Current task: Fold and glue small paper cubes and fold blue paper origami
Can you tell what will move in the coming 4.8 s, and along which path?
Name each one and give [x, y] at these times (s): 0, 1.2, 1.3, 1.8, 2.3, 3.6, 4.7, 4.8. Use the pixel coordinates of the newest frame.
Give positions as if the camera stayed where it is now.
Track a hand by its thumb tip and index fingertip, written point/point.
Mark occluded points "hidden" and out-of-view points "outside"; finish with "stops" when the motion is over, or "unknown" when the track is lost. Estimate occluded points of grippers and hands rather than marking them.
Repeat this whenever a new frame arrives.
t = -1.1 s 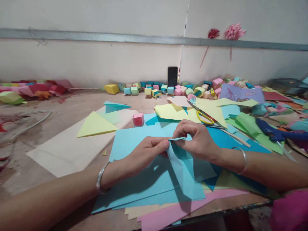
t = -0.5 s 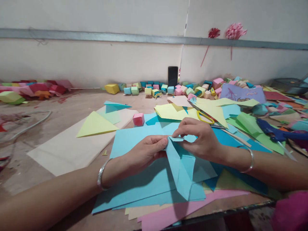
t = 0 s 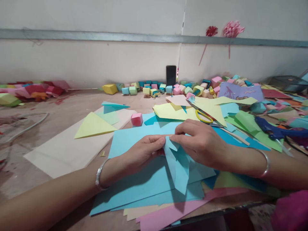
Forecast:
light blue folded origami paper: [177, 163] [173, 171] [172, 172] [172, 174] [169, 170] [164, 138] [164, 135] [164, 132]
left hand: [170, 139]/[168, 151] [172, 146]/[177, 144] [173, 147]/[178, 146] [173, 147]/[166, 160] [172, 147]/[173, 154] [170, 151]/[171, 134] [172, 146]/[166, 138] [167, 141]/[164, 138]
right hand: [181, 138]/[175, 143] [177, 141]/[178, 147] [178, 141]/[179, 148] [178, 146]/[178, 152] [176, 144]/[177, 149] [168, 140]/[166, 129] [173, 135]/[176, 136] [174, 134]/[175, 136]

